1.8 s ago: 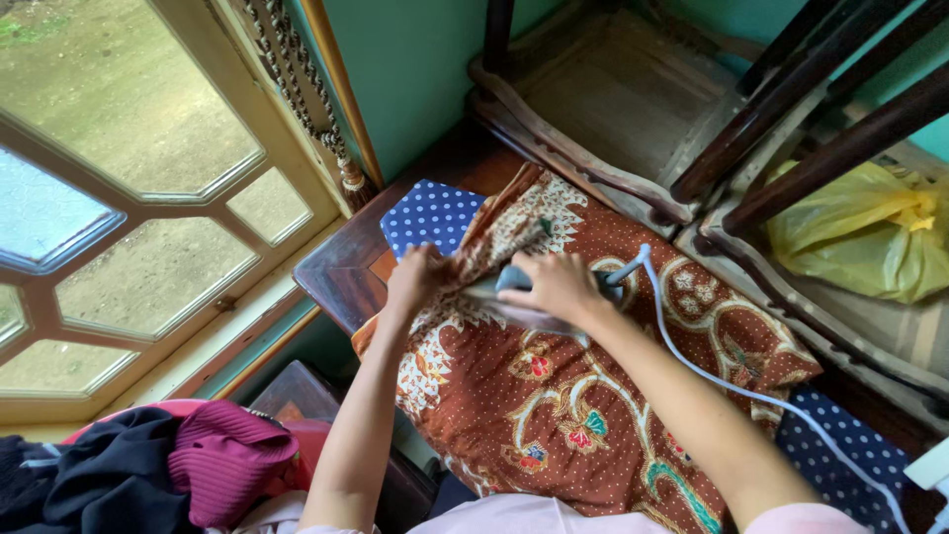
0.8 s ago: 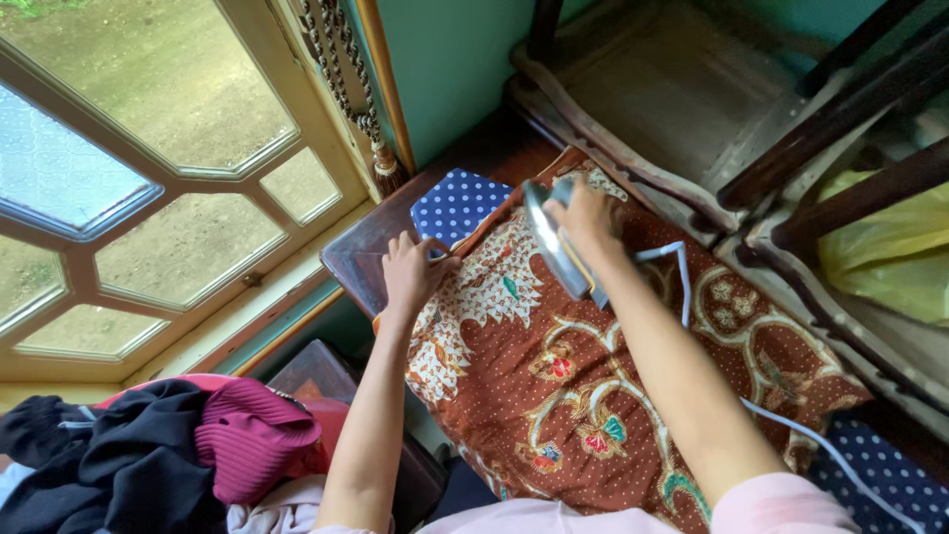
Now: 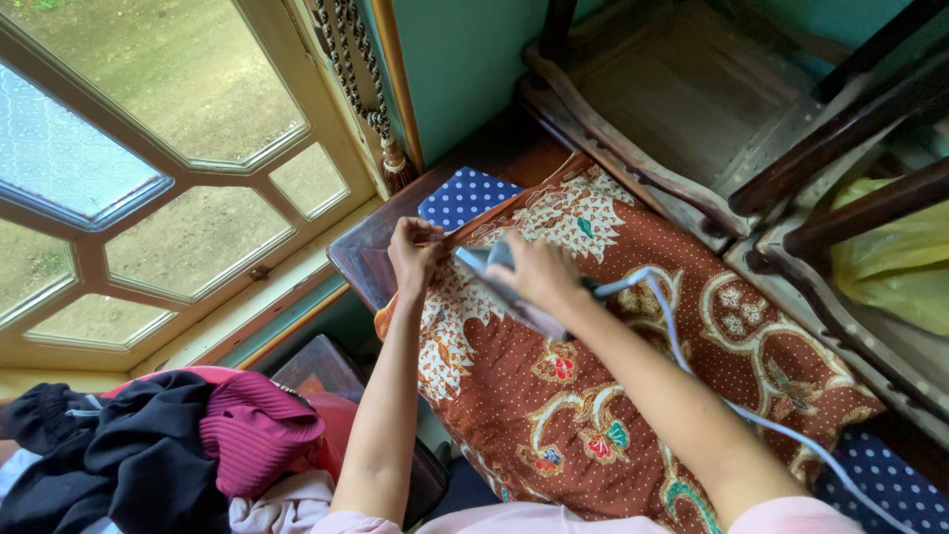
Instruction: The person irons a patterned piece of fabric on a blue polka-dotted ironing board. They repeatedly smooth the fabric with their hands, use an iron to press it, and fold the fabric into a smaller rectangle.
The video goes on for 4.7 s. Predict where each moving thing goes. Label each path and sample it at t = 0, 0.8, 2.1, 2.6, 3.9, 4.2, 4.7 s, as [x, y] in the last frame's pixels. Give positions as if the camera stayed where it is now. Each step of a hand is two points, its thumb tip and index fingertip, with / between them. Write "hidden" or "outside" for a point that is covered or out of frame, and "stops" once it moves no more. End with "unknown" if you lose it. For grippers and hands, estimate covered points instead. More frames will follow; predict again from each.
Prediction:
brown batik patterned fabric: [608, 356] [609, 343] [606, 345] [598, 345] [598, 377] stops
grey electric iron with white cord: [522, 289] [502, 240] [521, 234] [555, 372] [673, 443] [727, 469] [789, 532]
left hand: [437, 240]/[425, 229] [426, 246]/[415, 241] [430, 247]/[409, 230] [480, 240]/[489, 230] [577, 332]/[574, 294] stops
right hand: [496, 271]/[512, 241] [480, 213]/[500, 199] [493, 214]/[516, 191] [524, 363]/[549, 349] [654, 417]/[684, 404] [702, 431]/[738, 417] [776, 498]/[814, 484]

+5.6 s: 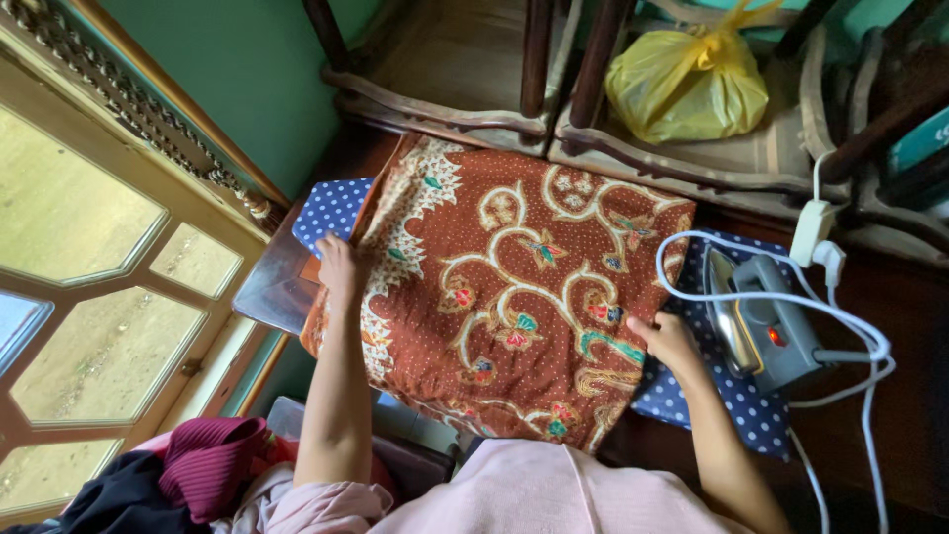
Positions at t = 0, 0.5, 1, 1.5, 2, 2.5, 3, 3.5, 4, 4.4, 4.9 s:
brown batik patterned fabric: [497, 289] [507, 285] [493, 283] [474, 281] [479, 283] [488, 284] [486, 290] [486, 290] [486, 290] [500, 296] [483, 271]
grey electric iron with white cord: [759, 319] [759, 319] [759, 319] [759, 319] [759, 319] [759, 319] [763, 328] [786, 364] [585, 228] [430, 294] [400, 231]
left hand: [370, 249]/[332, 235] [368, 184]/[366, 173] [439, 227]/[428, 193] [510, 272]/[508, 245] [535, 284]/[538, 256] [528, 285]/[530, 259] [513, 292]/[504, 276] [540, 290]/[535, 265] [393, 286]/[384, 264] [332, 261]/[314, 270] [315, 251]/[301, 257]
right hand: [630, 321]/[643, 331] [697, 208]/[691, 209] [670, 273]/[670, 266] [600, 301]/[603, 285] [630, 321]/[627, 315] [676, 359]/[676, 345] [764, 301]/[769, 272] [802, 348]/[771, 336] [584, 221]/[593, 182] [403, 292]/[412, 258] [376, 212]/[390, 200]

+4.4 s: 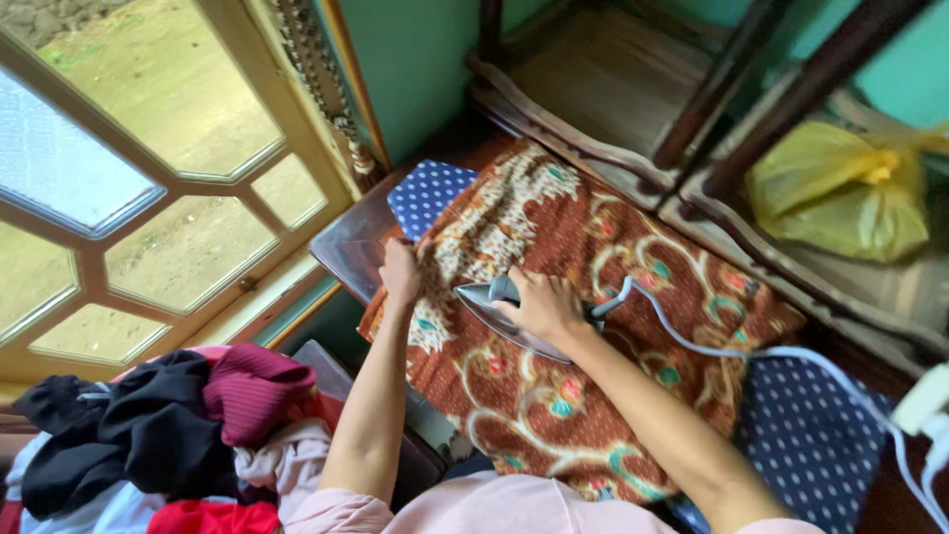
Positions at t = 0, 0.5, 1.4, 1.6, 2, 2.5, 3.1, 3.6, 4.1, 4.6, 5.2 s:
brown batik patterned fabric: [571, 334] [568, 307] [566, 300] [574, 300] [577, 296] [560, 317] stops
grey electric iron with white cord: [522, 314] [506, 239] [480, 211] [482, 226] [493, 240] [537, 258] [543, 224] [627, 293] [559, 286] [556, 335] [682, 415]
left hand: [428, 242]/[408, 244] [416, 226]/[402, 228] [412, 219]/[409, 216] [417, 217]/[412, 213] [421, 222]/[411, 204] [470, 229]/[455, 208] [504, 240]/[485, 213] [505, 243]/[487, 215] [479, 243]/[479, 219] [465, 258]/[482, 223] [541, 274]/[532, 243]
right hand: [496, 302]/[516, 272] [491, 212]/[507, 204] [463, 191]/[487, 174] [465, 208]/[482, 185] [472, 224]/[489, 197] [519, 242]/[540, 217] [528, 207]/[554, 180] [609, 263]/[645, 247] [542, 269]/[557, 260] [530, 324]/[552, 307] [661, 389]/[696, 360]

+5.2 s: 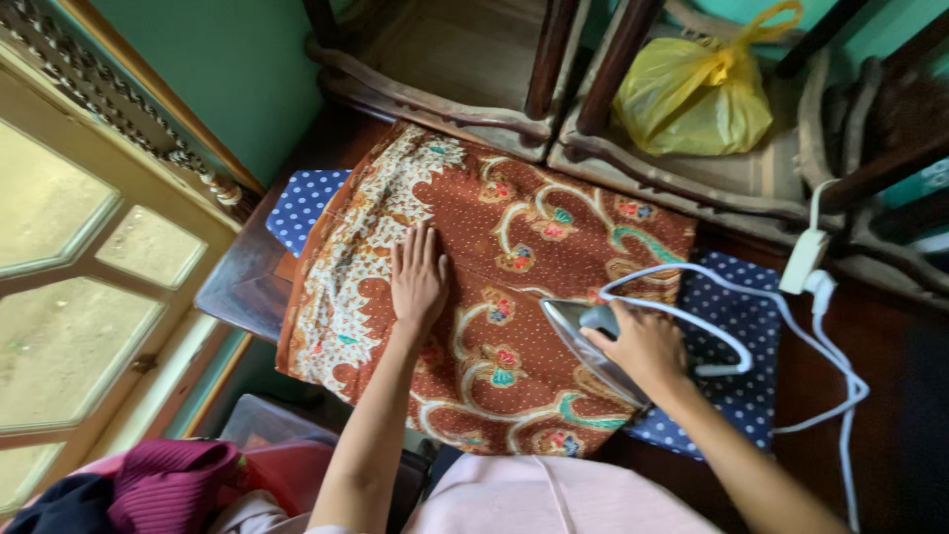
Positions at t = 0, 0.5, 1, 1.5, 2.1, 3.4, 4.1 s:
grey electric iron with white cord: [605, 349] [487, 241] [594, 278] [608, 320] [596, 319] [592, 314] [718, 353]
right hand: [581, 332]/[605, 294] [461, 226]/[480, 192] [570, 264]/[597, 230] [591, 310]/[610, 293] [578, 305]/[600, 288] [576, 292]/[586, 281] [728, 317]/[759, 309]

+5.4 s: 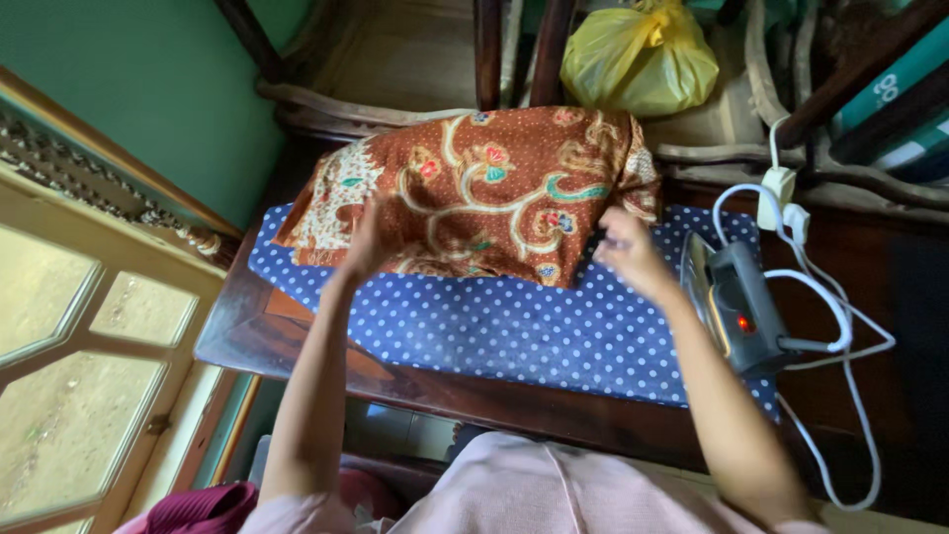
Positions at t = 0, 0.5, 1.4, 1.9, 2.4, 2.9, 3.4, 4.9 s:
brown batik patterned fabric: [474, 196] [479, 188] [479, 203] [475, 221] [484, 247] [486, 242] [478, 254] [463, 237]
grey electric iron with white cord: [737, 309] [737, 309] [737, 309] [737, 309] [737, 309] [722, 298] [701, 296] [362, 266]
left hand: [403, 237]/[385, 190] [413, 250]/[406, 232] [320, 236]/[306, 241] [296, 267]/[282, 270] [336, 272]/[315, 261] [566, 343]/[568, 333] [473, 302]/[468, 286] [288, 289]/[280, 294]
right hand: [599, 250]/[603, 217] [606, 209]/[603, 211] [604, 256]/[603, 249] [630, 301]/[618, 300] [634, 286]/[650, 294] [709, 256]/[733, 233] [672, 257]/[702, 240] [338, 258]/[352, 243]

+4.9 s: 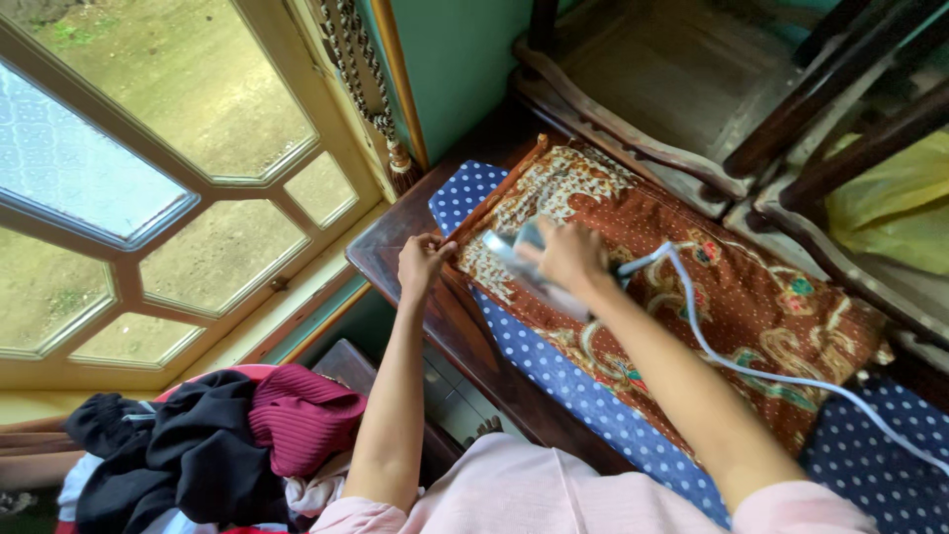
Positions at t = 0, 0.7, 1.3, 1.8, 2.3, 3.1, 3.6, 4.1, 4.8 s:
grey electric iron with white cord: [541, 271] [539, 254] [503, 238] [536, 236] [585, 299] [642, 284] [659, 382] [699, 401] [765, 438]
left hand: [454, 245]/[442, 244] [459, 233]/[450, 226] [429, 238]/[413, 221] [434, 216]/[433, 212] [499, 233]/[503, 220] [526, 244]/[515, 217] [545, 260]/[540, 229] [626, 298]/[614, 261] [623, 303]/[614, 265]
right hand: [522, 250]/[540, 241] [514, 237]/[526, 211] [476, 214]/[497, 196] [516, 209]/[536, 195] [565, 275]/[588, 270] [623, 249]/[651, 241] [641, 364]/[666, 353] [688, 374]/[714, 352] [766, 408]/[794, 386]

